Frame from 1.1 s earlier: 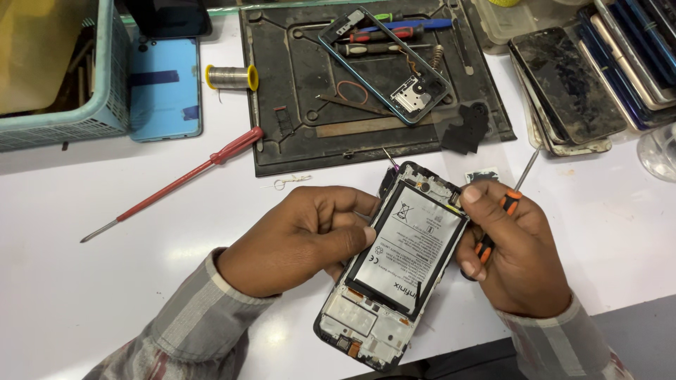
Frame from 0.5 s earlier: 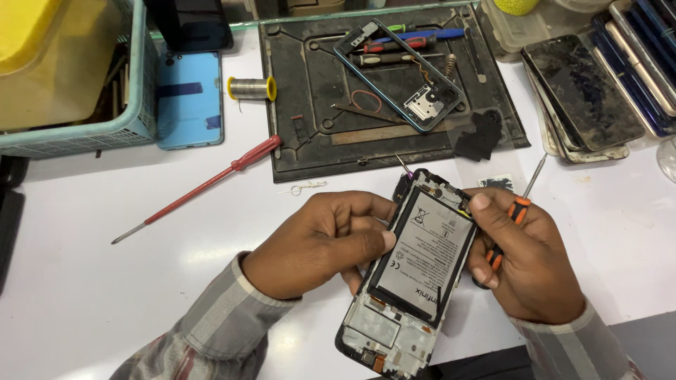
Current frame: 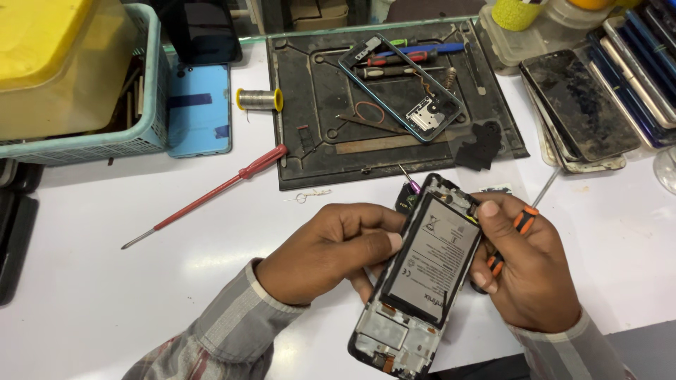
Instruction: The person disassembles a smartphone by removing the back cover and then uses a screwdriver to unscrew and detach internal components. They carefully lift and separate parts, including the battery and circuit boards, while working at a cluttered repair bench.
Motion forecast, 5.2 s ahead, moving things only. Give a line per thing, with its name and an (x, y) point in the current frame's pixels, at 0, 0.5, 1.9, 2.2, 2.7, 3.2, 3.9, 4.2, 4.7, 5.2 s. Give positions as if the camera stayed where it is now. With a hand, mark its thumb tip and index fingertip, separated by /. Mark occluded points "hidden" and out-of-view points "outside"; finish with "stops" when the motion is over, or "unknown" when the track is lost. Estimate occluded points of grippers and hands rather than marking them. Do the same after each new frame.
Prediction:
opened Infinix phone with exposed battery: (420, 277) (424, 270) (379, 220) (372, 221) (380, 222) (371, 223) (351, 204) (402, 201) (402, 245) (381, 210)
orange and black screwdriver: (520, 228) (528, 226) (461, 279) (444, 276) (459, 281) (452, 255) (455, 268) (513, 231) (510, 185) (591, 248)
left hand: (392, 240)/(416, 236) (396, 241)/(421, 243) (394, 217)/(380, 174) (395, 225)/(368, 182) (399, 229)/(380, 175) (390, 227)/(370, 171) (325, 169)/(333, 158) (347, 198)/(358, 168) (398, 250)/(409, 220) (394, 225)/(387, 178)
right hand: (494, 204)/(465, 209) (500, 203)/(471, 203) (458, 282)/(446, 276) (433, 282)/(424, 281) (447, 287)/(434, 280) (440, 260)/(427, 262) (441, 263)/(435, 257) (484, 214)/(481, 209) (501, 172)/(483, 149) (557, 256)/(542, 204)

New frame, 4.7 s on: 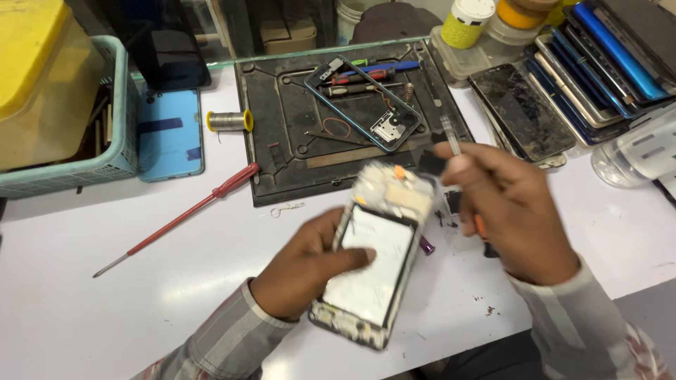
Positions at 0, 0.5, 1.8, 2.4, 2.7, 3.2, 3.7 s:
opened Infinix phone with exposed battery: (374, 254) (351, 221) (342, 220) (338, 219) (336, 218) (337, 224) (333, 225)
orange and black screwdriver: (468, 190) (542, 242) (432, 289) (457, 229) (443, 293) (466, 247) (461, 244)
left hand: (370, 259)/(380, 229) (364, 235)/(355, 191) (359, 221)/(340, 196) (353, 217)/(337, 190) (354, 217)/(335, 192) (355, 224)/(341, 196) (352, 222)/(336, 193)
right hand: (458, 178)/(442, 158) (514, 253)/(498, 205) (393, 264)/(404, 254) (432, 225)/(424, 227) (396, 262)/(407, 254) (424, 240)/(418, 242) (415, 238)/(411, 241)

